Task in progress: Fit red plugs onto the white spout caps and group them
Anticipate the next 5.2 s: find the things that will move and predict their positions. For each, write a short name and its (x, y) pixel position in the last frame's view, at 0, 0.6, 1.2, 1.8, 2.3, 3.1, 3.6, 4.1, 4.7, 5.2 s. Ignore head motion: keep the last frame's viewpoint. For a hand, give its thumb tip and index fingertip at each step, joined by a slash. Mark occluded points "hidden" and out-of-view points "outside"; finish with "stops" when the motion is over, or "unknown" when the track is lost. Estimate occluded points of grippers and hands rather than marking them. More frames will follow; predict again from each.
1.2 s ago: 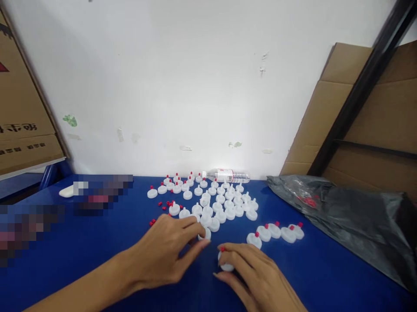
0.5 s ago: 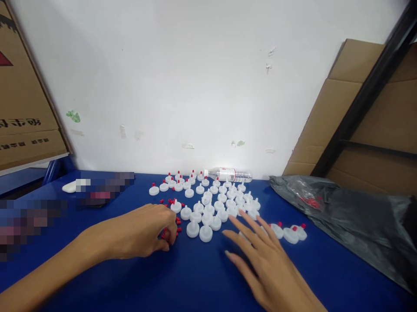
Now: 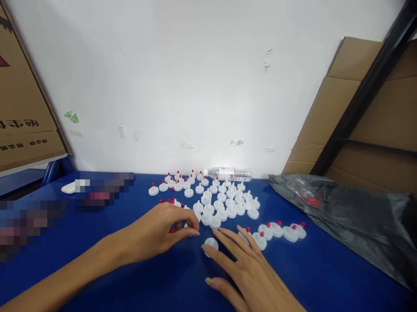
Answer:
white spout cap: (211, 246) (222, 260) (215, 270) (230, 246) (253, 229) (265, 220) stops
white spout cap: (192, 229) (192, 229) (192, 229) (190, 229) (194, 238) (195, 241) (196, 244) (221, 259) (215, 274) (227, 249)
white cap with red plug: (259, 241) (259, 241) (259, 241) (262, 243) (266, 245) (270, 246) stops
small red plug: hidden (210, 252) (212, 258) (232, 240) (256, 223) (269, 213) stops
small red plug: hidden hidden hidden hidden hidden (198, 232) (206, 243) (216, 256) (212, 260) (229, 243)
left hand: (196, 233)/(196, 236) (207, 254)/(215, 253) (210, 258)/(205, 273) (188, 223)/(188, 226) (178, 220)/(179, 224) (194, 229)/(197, 232) (197, 234)/(203, 242) (217, 252)/(220, 253) (206, 262)/(204, 276) (191, 220)/(195, 222)
right hand: (212, 277)/(207, 249) (228, 265)/(217, 255) (223, 277)/(213, 281) (234, 256)/(218, 247) (216, 267)/(204, 241) (199, 280)/(191, 245) (201, 281)/(194, 247) (215, 264)/(211, 254) (206, 281)/(207, 266) (226, 252)/(219, 229)

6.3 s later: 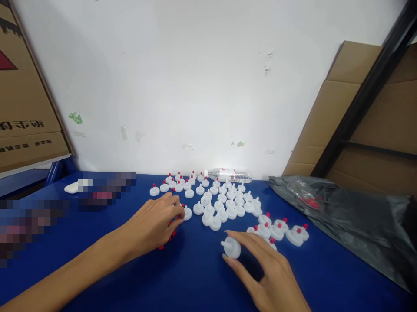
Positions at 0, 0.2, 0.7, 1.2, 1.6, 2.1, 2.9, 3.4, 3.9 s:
white spout cap: (231, 248) (230, 249) (227, 255) (228, 254) (228, 255) (228, 257) (229, 263) (229, 249) (237, 241)
small red plug: hidden hidden hidden hidden (215, 247) (216, 250) (217, 256) (231, 241) hidden
left hand: (180, 217)/(181, 222) (177, 221)/(178, 226) (177, 220)/(179, 223) (198, 226)/(203, 227) (215, 244)/(218, 249) (218, 245)/(219, 249) (210, 256)/(213, 272) (204, 231)/(211, 214) (201, 224)/(203, 226)
right hand: (231, 255)/(227, 234) (228, 256)/(223, 235) (225, 264)/(219, 239) (225, 262)/(220, 238) (224, 266)/(221, 240) (227, 271)/(223, 242) (228, 275)/(220, 248) (230, 254)/(224, 231) (229, 259)/(223, 234)

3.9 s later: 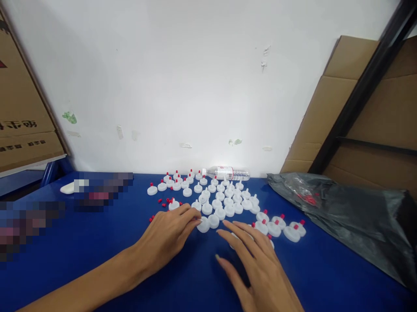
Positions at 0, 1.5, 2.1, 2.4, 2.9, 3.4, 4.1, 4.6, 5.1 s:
white spout cap: (203, 224) (223, 259) (222, 268) (221, 261) (224, 248) stops
white spout cap: (184, 211) (184, 211) (184, 211) (184, 211) (183, 212) (224, 251) stops
small red plug: hidden (210, 250) (209, 257) (210, 252) (226, 240) stops
left hand: (198, 222)/(201, 225) (211, 250)/(215, 252) (203, 256)/(206, 276) (212, 255)/(211, 259) (185, 207)/(187, 209) (198, 236)/(202, 229) (172, 224)/(173, 230) (205, 247)/(216, 242) (207, 249)/(221, 246)
right hand: (226, 257)/(220, 232) (223, 267)/(219, 240) (221, 280)/(215, 252) (219, 267)/(214, 251) (228, 253)/(224, 227) (225, 260)/(223, 246) (228, 258)/(224, 240) (231, 258)/(221, 245) (228, 260)/(219, 241)

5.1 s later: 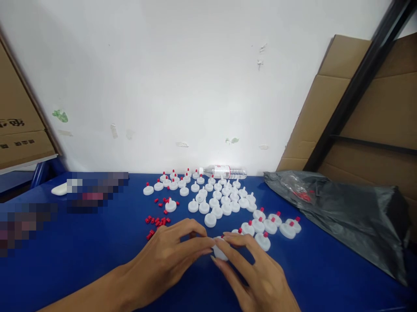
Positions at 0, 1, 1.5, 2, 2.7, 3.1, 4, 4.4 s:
white spout cap: (221, 247) (221, 247) (219, 247) (236, 248) (233, 254) (232, 257) hidden hidden
white spout cap: (221, 249) (206, 242) (193, 245) (218, 236) hidden hidden hidden hidden
white spout cap: (210, 220) (210, 220) (210, 220) (210, 220) (206, 220) (201, 218) (202, 224) (203, 240)
white cap with red plug: (287, 231) (287, 231) (287, 231) (287, 231) (287, 231) (287, 231) (287, 231) (301, 232)
small red plug: (223, 239) (223, 239) (228, 240) (233, 241) hidden hidden hidden hidden
small red plug: (211, 249) (193, 241) (194, 236) (219, 230) hidden hidden hidden hidden
small red plug: hidden hidden hidden (158, 236) (184, 218) (189, 208) (193, 220) (203, 232)
left hand: (204, 249)/(218, 245) (194, 244)/(192, 252) (187, 225)/(189, 230) (155, 238)/(159, 238) (184, 221)/(193, 221) (189, 209)/(192, 211) (192, 222)/(193, 225) (201, 235)/(202, 239)
right hand: (225, 259)/(216, 240) (222, 270)/(223, 247) (202, 286)/(196, 245) (214, 258)/(210, 238) (199, 240)/(201, 221) (201, 225)/(195, 219) (198, 241)/(200, 216) (245, 229)/(240, 228)

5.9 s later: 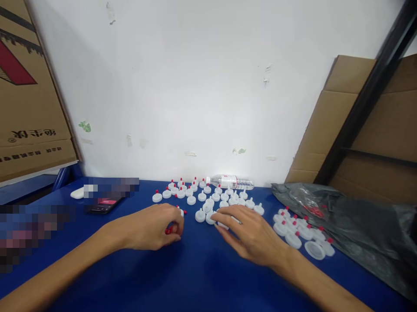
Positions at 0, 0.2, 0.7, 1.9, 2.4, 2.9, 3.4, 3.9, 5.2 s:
white spout cap: (223, 224) (222, 226) (219, 232) (219, 232) (219, 242) (204, 242) (203, 248) stops
white spout cap: (259, 210) (259, 210) (259, 210) (259, 210) (259, 210) (258, 209) (258, 209) (253, 191) (217, 241)
small red plug: (169, 231) (193, 224) (209, 230) (206, 230) (205, 233) (205, 236) (204, 239) stops
left hand: (177, 237)/(179, 240) (191, 227)/(192, 229) (207, 232)/(212, 234) (210, 233)/(201, 240) (207, 236)/(199, 257) (201, 237)/(194, 246) (175, 218)/(174, 223) (181, 221)/(180, 226) (201, 235)/(200, 251)
right hand: (222, 226)/(213, 218) (221, 234)/(215, 220) (219, 244)/(215, 233) (223, 241)/(221, 244) (221, 252)/(222, 258) (251, 195)/(253, 198) (256, 210)/(257, 208) (251, 193)/(251, 188) (216, 250)/(213, 232)

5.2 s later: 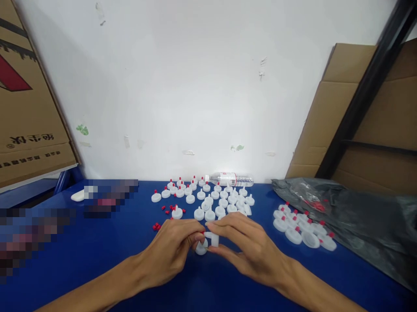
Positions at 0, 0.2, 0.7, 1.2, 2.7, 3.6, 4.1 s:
white spout cap: (213, 239) (215, 230) (259, 209) (261, 219) (261, 219) (261, 219) hidden
white spout cap: hidden hidden (249, 200) (245, 195) (219, 222) (215, 230) (229, 231)
small red plug: (203, 233) (204, 230) (256, 202) hidden (263, 213) stops
small red plug: hidden hidden hidden hidden (198, 218) (204, 228) (223, 232)
left hand: (198, 233)/(197, 249) (202, 232)/(202, 241) (175, 204)/(177, 204) (185, 205)/(183, 212) (198, 220)/(202, 218) (202, 230)/(200, 243) (176, 217)/(190, 185)
right hand: (213, 249)/(209, 230) (216, 238)/(210, 227) (254, 203)/(259, 206) (245, 194)/(245, 197) (219, 231)/(212, 214) (216, 239)/(205, 226) (225, 235)/(223, 234)

